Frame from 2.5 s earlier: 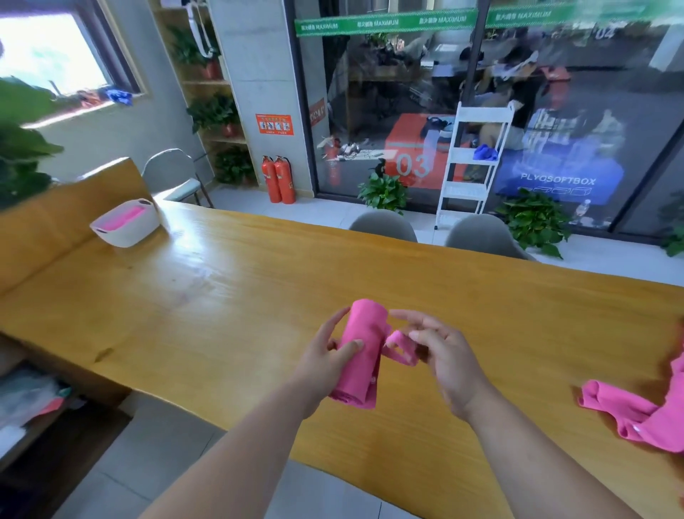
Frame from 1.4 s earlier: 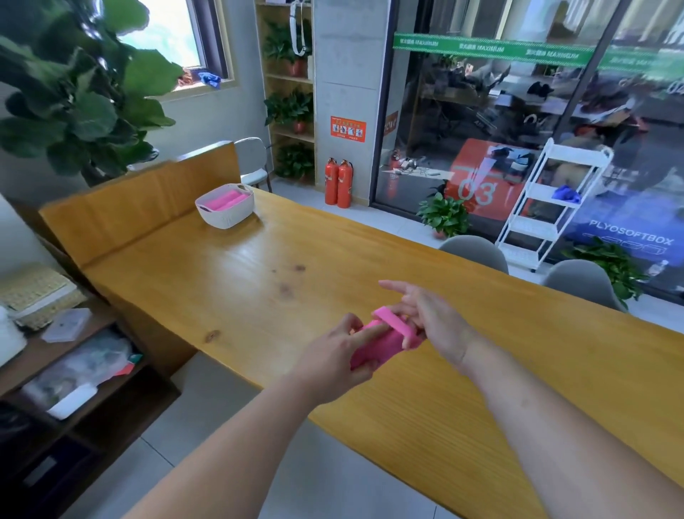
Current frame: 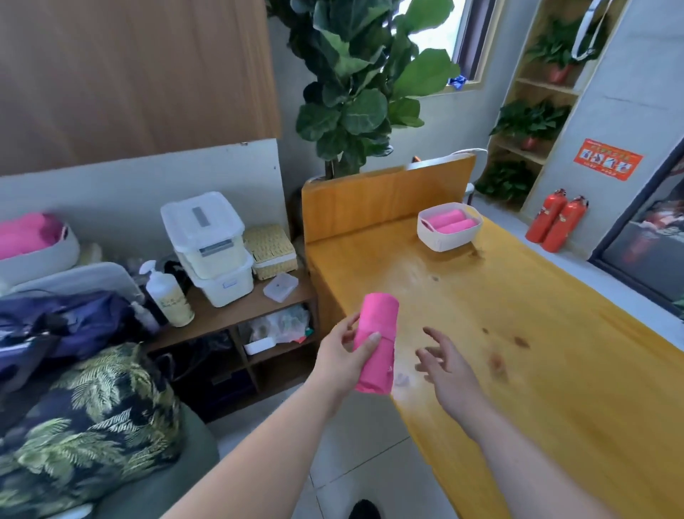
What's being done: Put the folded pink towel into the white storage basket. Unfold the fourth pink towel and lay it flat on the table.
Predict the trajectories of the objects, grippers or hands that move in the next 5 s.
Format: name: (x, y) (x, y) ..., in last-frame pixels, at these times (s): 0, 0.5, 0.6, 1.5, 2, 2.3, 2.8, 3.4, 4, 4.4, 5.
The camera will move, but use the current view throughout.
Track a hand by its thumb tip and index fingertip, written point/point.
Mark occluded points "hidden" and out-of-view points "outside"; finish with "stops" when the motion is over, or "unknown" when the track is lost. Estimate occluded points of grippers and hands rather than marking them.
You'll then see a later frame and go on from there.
rolled pink towel: (376, 344) (359, 278) (371, 274) (433, 230) (433, 208) (441, 207) (444, 217) (441, 206) (438, 209) (438, 209) hidden
left hand: (381, 333)/(360, 311) (362, 260)/(348, 250) (375, 256)/(363, 246) (425, 225)/(435, 211) (425, 196)/(436, 191) (433, 196)/(440, 191) (433, 212)/(446, 200) (439, 208)/(451, 196) (493, 266)/(522, 252) (568, 369)/(615, 355) outside
right hand: (420, 349)/(420, 328) (357, 285)/(377, 246) (371, 279)/(390, 242) (422, 226)/(450, 215) (421, 201)/(452, 203) (431, 207)/(457, 202) (432, 217)/(456, 208) (446, 208)/(465, 203) (514, 267)/(548, 272) (589, 380)/(643, 402) outside

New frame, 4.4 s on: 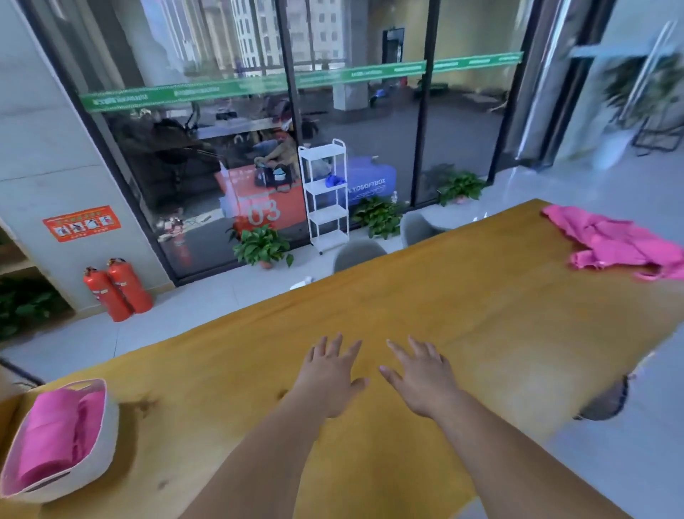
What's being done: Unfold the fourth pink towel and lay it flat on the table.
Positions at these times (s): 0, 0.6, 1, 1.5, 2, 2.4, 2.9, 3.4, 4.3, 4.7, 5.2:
large loose pink towel: (620, 242) (620, 242) (620, 242) (620, 242) (620, 242) (620, 242) (620, 242) (630, 242) (574, 266) (535, 288) (488, 317)
left hand: (370, 375)/(358, 334) (594, 385)/(577, 344) (682, 390)/(662, 350) outside/(677, 304) (676, 290)/(656, 270) (659, 276)/(639, 260) (646, 253)/(633, 236) (645, 258)/(631, 241) (600, 293)/(579, 273) (570, 319)/(544, 299) (530, 355)/(499, 333)
right hand: (381, 364)/(391, 336) (631, 381)/(635, 356) outside outside outside (673, 273)/(668, 265) (660, 245)/(654, 233) (662, 248)/(651, 239) (607, 285)/(593, 269) (575, 311)/(554, 293) (538, 345)/(510, 322)

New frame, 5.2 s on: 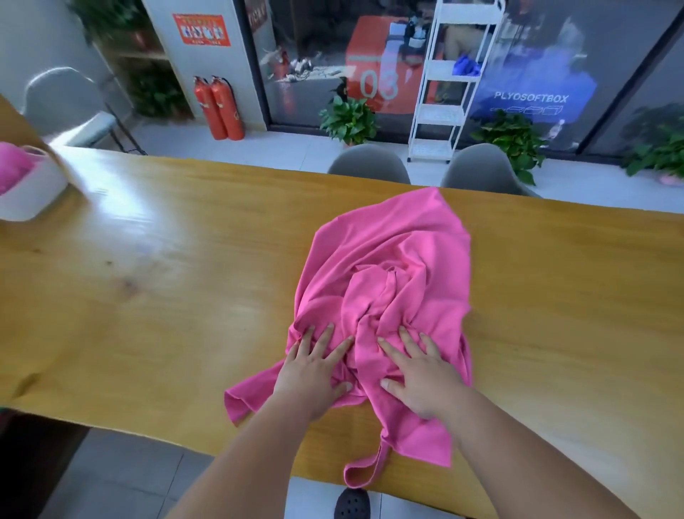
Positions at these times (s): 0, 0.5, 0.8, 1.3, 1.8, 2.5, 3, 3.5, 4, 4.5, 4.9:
large loose pink towel: (383, 310) (325, 302) (329, 299) (328, 295) (359, 276) (373, 267) (358, 282) (351, 312) (340, 323) (343, 312) (343, 304)
left hand: (355, 379)/(350, 332) (307, 376)/(293, 316) (312, 370)/(320, 335) (353, 319)/(350, 294) (416, 237)/(410, 239) (437, 231)/(430, 207) (400, 318)/(394, 285) (382, 358)/(381, 326) (418, 314)/(421, 284) (414, 294)/(406, 284) (408, 283)/(404, 284)
right hand: (381, 378)/(381, 332) (355, 415)/(357, 339) (373, 394)/(375, 384) (463, 319)/(463, 324) (556, 275)/(562, 285) (534, 238)/(539, 221) (480, 303)/(481, 289) (499, 358)/(495, 362) (529, 347)/(542, 327) (524, 294)/(529, 287) (510, 270)/(515, 263)

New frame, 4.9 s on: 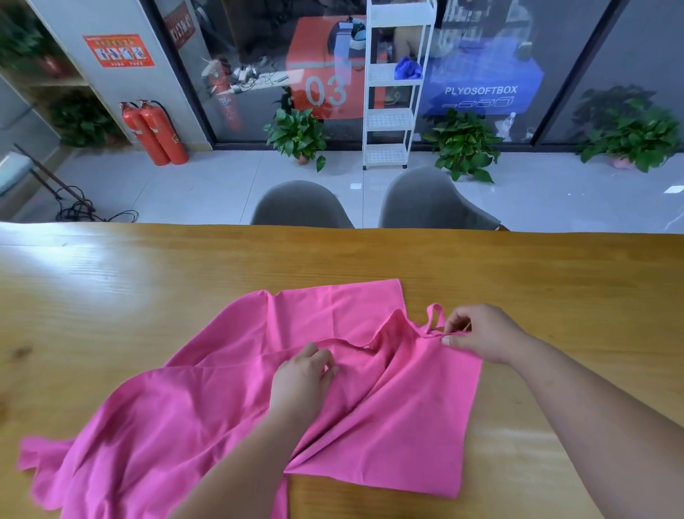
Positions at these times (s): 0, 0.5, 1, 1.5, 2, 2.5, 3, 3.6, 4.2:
large loose pink towel: (262, 398) (288, 335) (247, 332) (234, 345) (225, 389) (252, 412) (297, 432) (327, 453) (368, 505)
left hand: (332, 368)/(327, 371) (242, 225)/(239, 226) (352, 395)/(347, 360) (320, 336)/(316, 339) (339, 393)/(331, 362) (344, 405)/(345, 372) outside outside outside
right hand: (443, 344)/(447, 337) (421, 215)/(423, 199) (394, 331)/(403, 309) (400, 366)/(407, 322) (443, 363)/(427, 357) (548, 441)/(532, 432) outside outside outside

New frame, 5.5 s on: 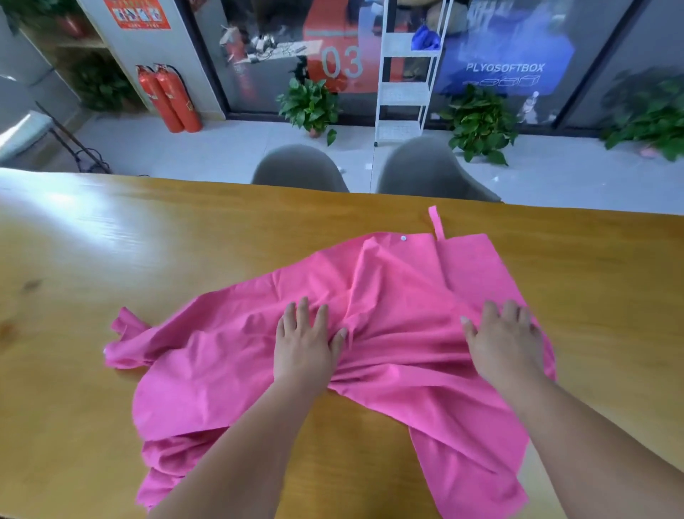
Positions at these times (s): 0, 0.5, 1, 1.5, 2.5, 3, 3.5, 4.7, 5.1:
large loose pink towel: (347, 332) (352, 300) (361, 264) (356, 256) (397, 348) (404, 360) (413, 367) (356, 296) (355, 285)
left hand: (341, 329)/(320, 312) (331, 268)/(309, 240) (340, 243)/(325, 199) (357, 284)/(358, 262) outside outside outside/(348, 482) (192, 337)/(200, 329) (198, 240)/(212, 220)
right hand: (464, 325)/(490, 316) (437, 270)/(468, 252) (438, 238)/(471, 220) (413, 324)/(432, 289) outside/(510, 439) outside/(505, 460) outside/(452, 453) (355, 353)/(353, 348) (394, 308)/(403, 294)

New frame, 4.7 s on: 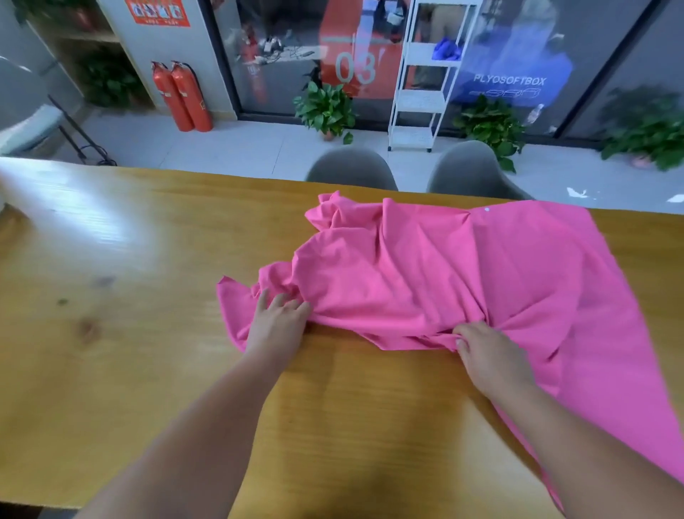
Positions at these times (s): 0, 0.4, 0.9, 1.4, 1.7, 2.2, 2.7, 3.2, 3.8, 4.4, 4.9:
large loose pink towel: (465, 289) (458, 278) (465, 291) (467, 341) (472, 379) (487, 415) (497, 429) (469, 390) (413, 330) (367, 322) (368, 329)
left hand: (293, 330)/(299, 322) (309, 233)/(322, 214) (389, 387)/(389, 353) (324, 458)/(318, 424) (313, 507)/(305, 471) outside outside/(334, 507) (264, 433)/(262, 389) (234, 352)/(236, 299) (155, 293)/(147, 280) (179, 381)/(193, 354)
right hand: (463, 343)/(458, 339) (502, 301)/(505, 287) (477, 371)/(517, 327) (475, 456)/(522, 400) outside/(530, 472) outside outside/(496, 483) (313, 433)/(322, 380) (284, 330)/(302, 297) (247, 328)/(275, 286) (240, 380)/(242, 375)

